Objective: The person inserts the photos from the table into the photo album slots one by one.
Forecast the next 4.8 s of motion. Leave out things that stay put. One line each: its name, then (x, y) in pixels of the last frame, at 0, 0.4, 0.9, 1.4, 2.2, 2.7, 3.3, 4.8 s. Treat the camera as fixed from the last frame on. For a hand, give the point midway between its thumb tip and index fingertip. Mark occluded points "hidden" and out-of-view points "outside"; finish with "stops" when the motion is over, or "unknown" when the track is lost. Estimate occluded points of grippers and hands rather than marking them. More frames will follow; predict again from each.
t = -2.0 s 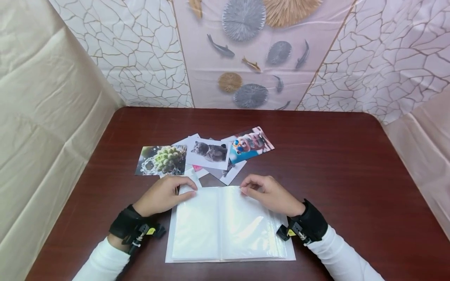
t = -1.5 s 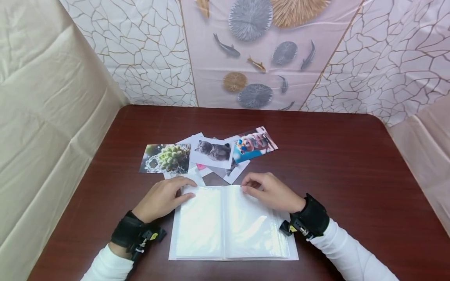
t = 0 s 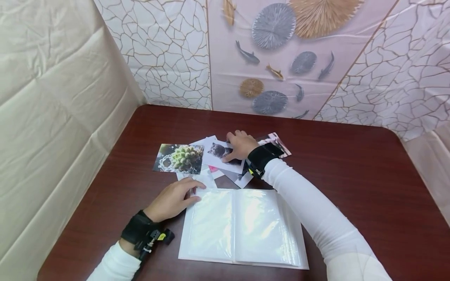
photo of a grey cat on white background: (225, 156) (225, 156) (235, 149) (234, 158) (230, 164) stops
right hand: (230, 150) (231, 150) (244, 142) (254, 155) (253, 162) stops

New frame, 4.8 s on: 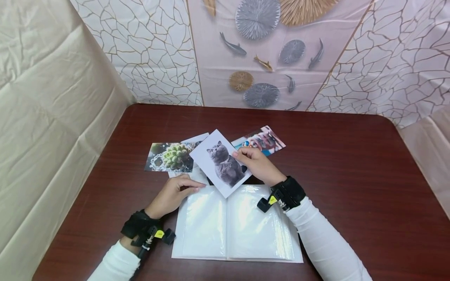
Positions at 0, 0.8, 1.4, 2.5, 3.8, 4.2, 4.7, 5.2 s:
photo of a grey cat on white background: (221, 162) (221, 158) (213, 153) (211, 152) (207, 156) (206, 159) stops
left hand: (206, 188) (200, 187) (202, 185) (200, 185) (200, 179) stops
right hand: (244, 159) (241, 157) (236, 161) (232, 160) (229, 165) (227, 168) stops

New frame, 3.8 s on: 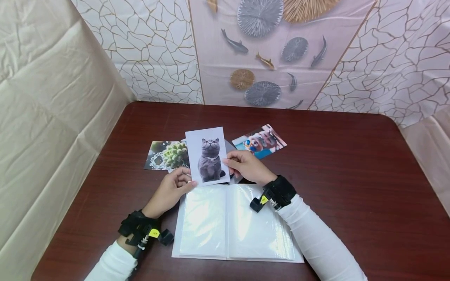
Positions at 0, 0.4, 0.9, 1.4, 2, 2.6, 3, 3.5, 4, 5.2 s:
photo of a grey cat on white background: (208, 155) (206, 158) (208, 160) (206, 159) (209, 161) (210, 163) (210, 162) (210, 163) (212, 165) (209, 174)
right hand: (230, 164) (228, 167) (229, 170) (229, 168) (230, 173) (230, 160) (228, 142) (225, 143) (227, 146) (221, 153)

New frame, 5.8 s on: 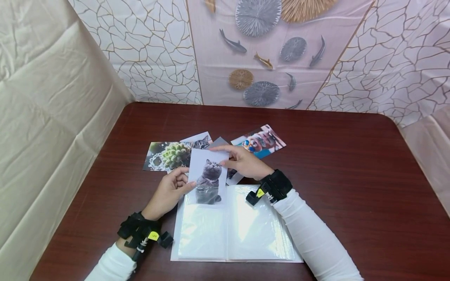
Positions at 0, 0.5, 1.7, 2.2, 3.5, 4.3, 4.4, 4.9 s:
photo of a grey cat on white background: (207, 179) (207, 180) (207, 186) (206, 189) (206, 197) (205, 201) (205, 202) (205, 206)
right hand: (220, 156) (221, 157) (220, 160) (219, 163) (218, 169) (217, 173) (217, 174) (217, 177)

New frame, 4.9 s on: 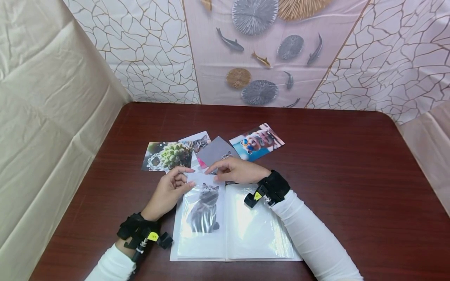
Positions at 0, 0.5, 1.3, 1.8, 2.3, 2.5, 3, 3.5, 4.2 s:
photo of a grey cat on white background: (203, 205) (203, 208) (203, 215) (203, 219) (203, 222) stops
left hand: (199, 177) (199, 178) (200, 182) (199, 183) (200, 183) (200, 182) (195, 176) (173, 157) (159, 162)
right hand: (215, 176) (215, 177) (214, 182) (213, 185) (213, 187) (214, 188) (230, 190) (245, 190) (245, 186)

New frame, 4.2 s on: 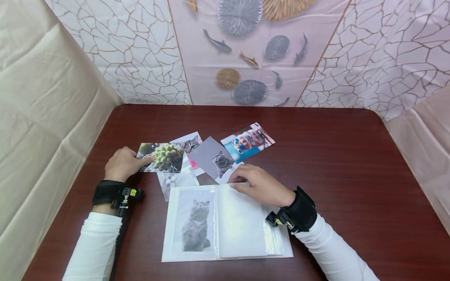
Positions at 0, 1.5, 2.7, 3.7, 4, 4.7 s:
photo of a green succulent: (159, 158) (169, 139) (194, 147) (209, 146) (211, 150) (213, 149)
left hand: (150, 163) (154, 133) (181, 139) (194, 135) (197, 137) (199, 139)
right hand: (235, 185) (237, 178) (244, 182) (240, 183) (239, 183) (246, 184)

